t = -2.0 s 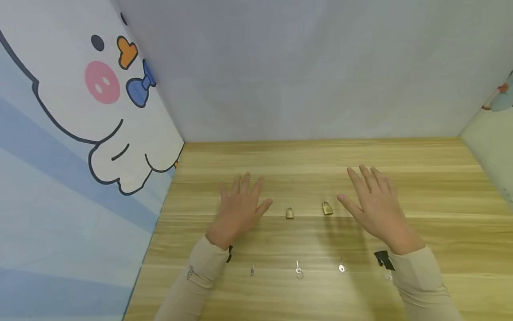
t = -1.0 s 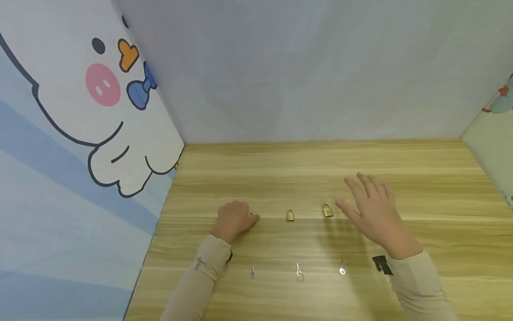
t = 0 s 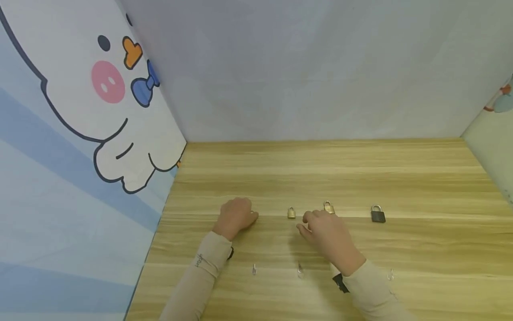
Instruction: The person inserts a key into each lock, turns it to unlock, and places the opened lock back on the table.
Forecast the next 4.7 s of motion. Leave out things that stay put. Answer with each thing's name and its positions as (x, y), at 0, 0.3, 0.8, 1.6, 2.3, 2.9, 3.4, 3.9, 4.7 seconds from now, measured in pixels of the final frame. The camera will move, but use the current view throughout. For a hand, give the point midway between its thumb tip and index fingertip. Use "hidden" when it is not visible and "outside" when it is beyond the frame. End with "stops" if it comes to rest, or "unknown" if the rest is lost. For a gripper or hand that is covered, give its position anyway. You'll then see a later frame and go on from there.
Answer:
tiny silver key: (254, 269) (254, 269) (254, 269) hidden hidden (253, 259) (255, 237) (255, 229) (256, 225)
right hand: (297, 222) (278, 233) (258, 255) (256, 262) (255, 260) (253, 254) (255, 233) (256, 226) (253, 223)

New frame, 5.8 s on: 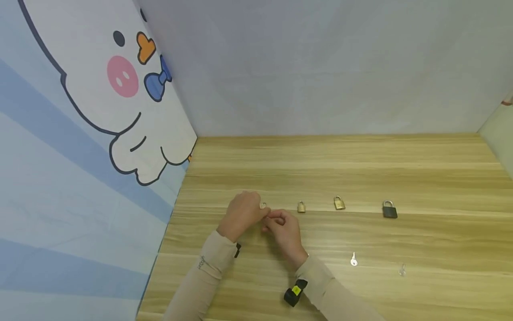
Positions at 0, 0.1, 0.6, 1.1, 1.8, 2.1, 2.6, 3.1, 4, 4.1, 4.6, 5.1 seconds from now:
right hand: (262, 214) (262, 215) (271, 205) (264, 203) (269, 202) (271, 203) (271, 207) (272, 210) (289, 204) (291, 204) (302, 206) (318, 204)

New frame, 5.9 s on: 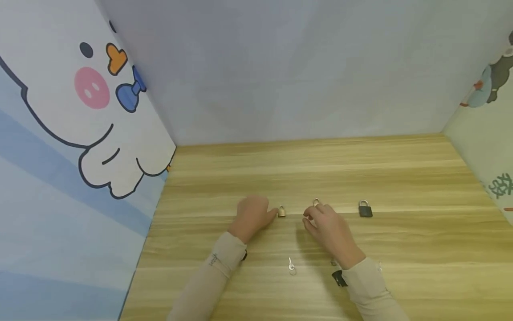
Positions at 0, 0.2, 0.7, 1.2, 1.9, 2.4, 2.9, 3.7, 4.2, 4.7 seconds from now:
silver key with ring: (292, 267) (292, 267) (292, 267) (292, 267) (289, 263) (286, 259) (284, 239) (279, 223) stops
left hand: (266, 210) (275, 209) (277, 209) (275, 207) (275, 207) (273, 207) (271, 209) (270, 210) (270, 210) (269, 206)
right hand: (300, 214) (300, 216) (300, 218) (293, 236) (287, 262) (284, 255) (282, 237) (276, 225) (275, 222) (274, 218)

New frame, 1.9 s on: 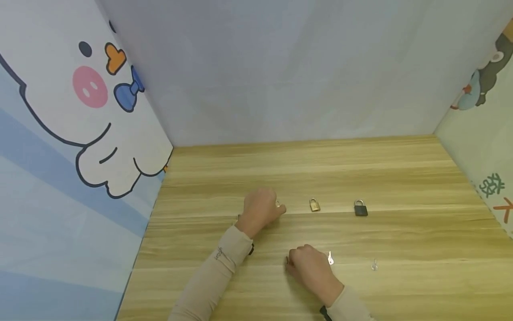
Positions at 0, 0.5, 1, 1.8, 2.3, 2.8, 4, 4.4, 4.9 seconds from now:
silver key with ring: (287, 261) (284, 258) (281, 238) (277, 222) (278, 221) (275, 220) stops
right hand: (285, 261) (281, 254) (279, 235) (274, 224) (273, 221) (271, 218) (268, 217) (270, 219) (285, 214)

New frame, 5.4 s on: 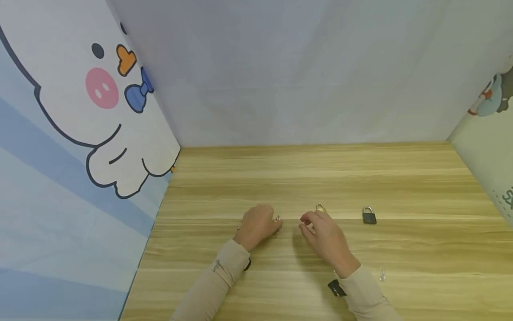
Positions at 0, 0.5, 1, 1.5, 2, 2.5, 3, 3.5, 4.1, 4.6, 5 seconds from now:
round-headed silver key: hidden (336, 271) (336, 271) (336, 271) (336, 271) (336, 271) (336, 271) (336, 269) (335, 266) (334, 265) (329, 259)
left hand: (270, 219) (269, 221) (275, 219) (298, 213) (316, 212) (318, 211) (320, 209) (320, 209) (319, 210) (318, 210) (315, 210)
right hand: (296, 220) (306, 221) (321, 223) (336, 225) (343, 227) (346, 231) (341, 240) (334, 263) (333, 265) (332, 264) (327, 255)

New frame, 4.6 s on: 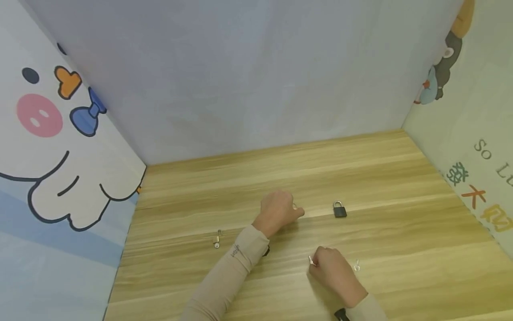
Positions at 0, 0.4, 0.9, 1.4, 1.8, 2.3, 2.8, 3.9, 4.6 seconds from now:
larger brass padlock: (294, 207) (291, 207) (290, 208) (289, 207) (289, 207) (287, 208) (286, 207) (282, 219) (280, 220)
round-headed silver key: (311, 260) (306, 256) (300, 236) (293, 227) (293, 225) (292, 224) hidden (293, 222) (289, 225)
left hand: (289, 209) (286, 209) (283, 209) (281, 209) (281, 209) (281, 210) (279, 212) (272, 216) (271, 217)
right hand: (308, 260) (302, 252) (296, 232) (291, 222) (290, 221) (288, 217) (284, 218) (292, 219) (288, 222)

